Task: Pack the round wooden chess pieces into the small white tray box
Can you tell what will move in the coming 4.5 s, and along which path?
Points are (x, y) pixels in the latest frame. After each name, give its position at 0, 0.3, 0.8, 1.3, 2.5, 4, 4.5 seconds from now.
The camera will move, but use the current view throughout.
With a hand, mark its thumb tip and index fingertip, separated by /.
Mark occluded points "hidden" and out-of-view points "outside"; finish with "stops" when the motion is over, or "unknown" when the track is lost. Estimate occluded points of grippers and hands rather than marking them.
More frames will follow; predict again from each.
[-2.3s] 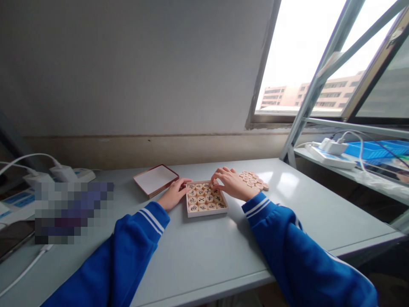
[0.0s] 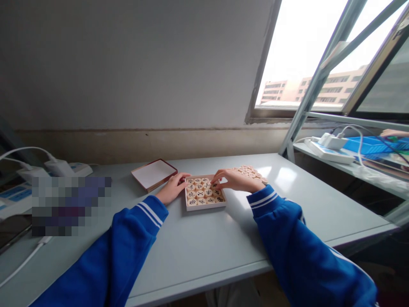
round wooden chess piece: (215, 186) (216, 185) (235, 172) hidden hidden hidden hidden
round wooden chess piece: (217, 193) (217, 193) (217, 193) (217, 193) (233, 176) hidden hidden
round wooden chess piece: (219, 199) (219, 199) (219, 199) (219, 199) (219, 199) (238, 183) hidden
right hand: (215, 188)/(211, 185) (214, 187)/(213, 183) (233, 171)/(235, 170) (231, 175)/(230, 172) (232, 176)/(233, 174) (237, 182)/(237, 181) (223, 179)/(221, 176)

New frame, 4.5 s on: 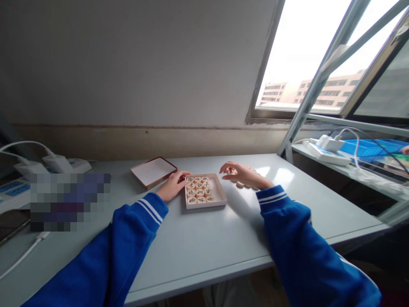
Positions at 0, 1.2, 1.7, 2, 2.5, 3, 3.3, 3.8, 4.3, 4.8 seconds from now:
round wooden chess piece: (207, 185) (207, 185) (206, 183) (228, 174) hidden hidden hidden hidden hidden hidden
round wooden chess piece: (208, 191) (208, 191) (208, 191) (208, 191) (208, 191) (222, 178) (227, 177) hidden hidden hidden
round wooden chess piece: (210, 199) (210, 199) (210, 199) (210, 199) (210, 199) (210, 199) (210, 199) (207, 197) (236, 183) hidden
right hand: (223, 177)/(221, 175) (215, 180)/(210, 175) (207, 184)/(206, 179) (229, 176)/(227, 170) (210, 195)/(204, 190) (222, 183)/(221, 177) (229, 183)/(226, 175) (213, 199)/(202, 199) (234, 188)/(232, 181) (225, 184)/(222, 180)

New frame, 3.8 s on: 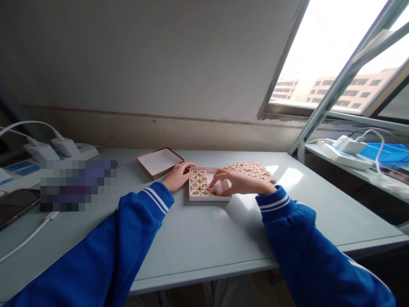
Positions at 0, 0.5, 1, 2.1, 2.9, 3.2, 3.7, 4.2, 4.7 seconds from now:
round wooden chess piece: (213, 192) (244, 180) hidden hidden hidden hidden hidden hidden hidden
round wooden chess piece: (203, 179) (203, 179) (203, 179) (203, 179) (228, 168) hidden hidden hidden hidden
right hand: (221, 194)/(210, 193) (244, 184)/(241, 177) (234, 179)/(231, 175) (213, 175)/(207, 169) (230, 172)/(228, 167) (217, 175)/(212, 170) (203, 191)/(198, 185) unknown

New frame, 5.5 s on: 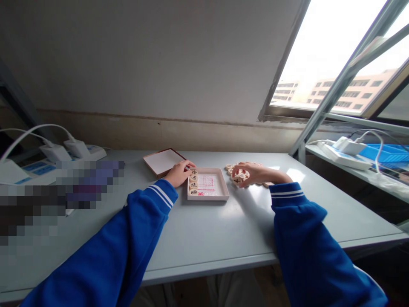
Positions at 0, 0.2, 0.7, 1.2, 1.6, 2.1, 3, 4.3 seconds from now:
round wooden chess piece: (193, 173) (193, 173) (193, 173) (193, 173) (193, 173) (195, 171) (218, 164) hidden
round wooden chess piece: (193, 179) (193, 179) (193, 179) (193, 179) (193, 179) (193, 179) (193, 179) (230, 168)
right hand: (240, 185)/(233, 176) (240, 185)/(235, 179) (234, 180)/(229, 172) (228, 171)/(220, 167) (233, 172)/(226, 166) (199, 179)/(194, 171) (217, 167)/(218, 164) (229, 173)/(224, 169)

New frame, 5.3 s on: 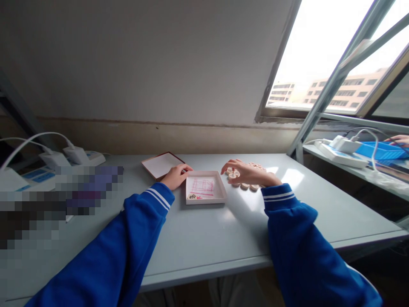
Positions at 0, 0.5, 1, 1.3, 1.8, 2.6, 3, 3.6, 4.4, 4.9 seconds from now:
folded red and white plastic sheet: (203, 188) (203, 188) (203, 188) (203, 188) (203, 188) (207, 190) (245, 214) (245, 219) (200, 186) (202, 188)
round wooden chess piece: (192, 196) (192, 197) (241, 186) (240, 187) (240, 187) hidden hidden hidden hidden hidden
left hand: (190, 172)/(193, 172) (189, 173)/(193, 173) (190, 172)/(193, 173) (190, 172)/(193, 173) (189, 172)/(193, 173) (190, 172)/(193, 174) (187, 167)/(194, 166) (182, 164)/(190, 165) (199, 176)/(194, 180) (199, 181)/(194, 178)
right hand: (228, 181)/(222, 175) (197, 199)/(191, 195) (242, 188)/(240, 181) (239, 190)/(235, 182) (240, 189)/(235, 184) (203, 183)/(202, 182) (238, 201)/(232, 192) (253, 214)/(243, 206) (203, 180)/(202, 180) (209, 184)/(205, 182)

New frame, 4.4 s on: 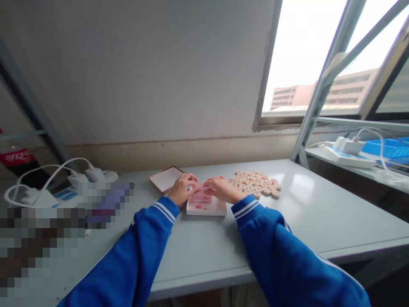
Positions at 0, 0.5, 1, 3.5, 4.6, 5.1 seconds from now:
small white tray box: (206, 201) (206, 201) (206, 201) (206, 201) (215, 211) (215, 212)
folded red and white plastic sheet: (201, 197) (203, 200) (201, 202) (208, 210) stops
round wooden chess piece: hidden hidden hidden hidden (231, 186) (212, 193)
left hand: (201, 187)/(196, 192) (202, 192)/(196, 190) (204, 193)/(201, 194) (197, 187)/(199, 182) (205, 198)/(205, 191) (205, 198)/(206, 191)
right hand: (205, 191)/(204, 191) (211, 195)/(208, 193) (210, 199)/(204, 187) unknown

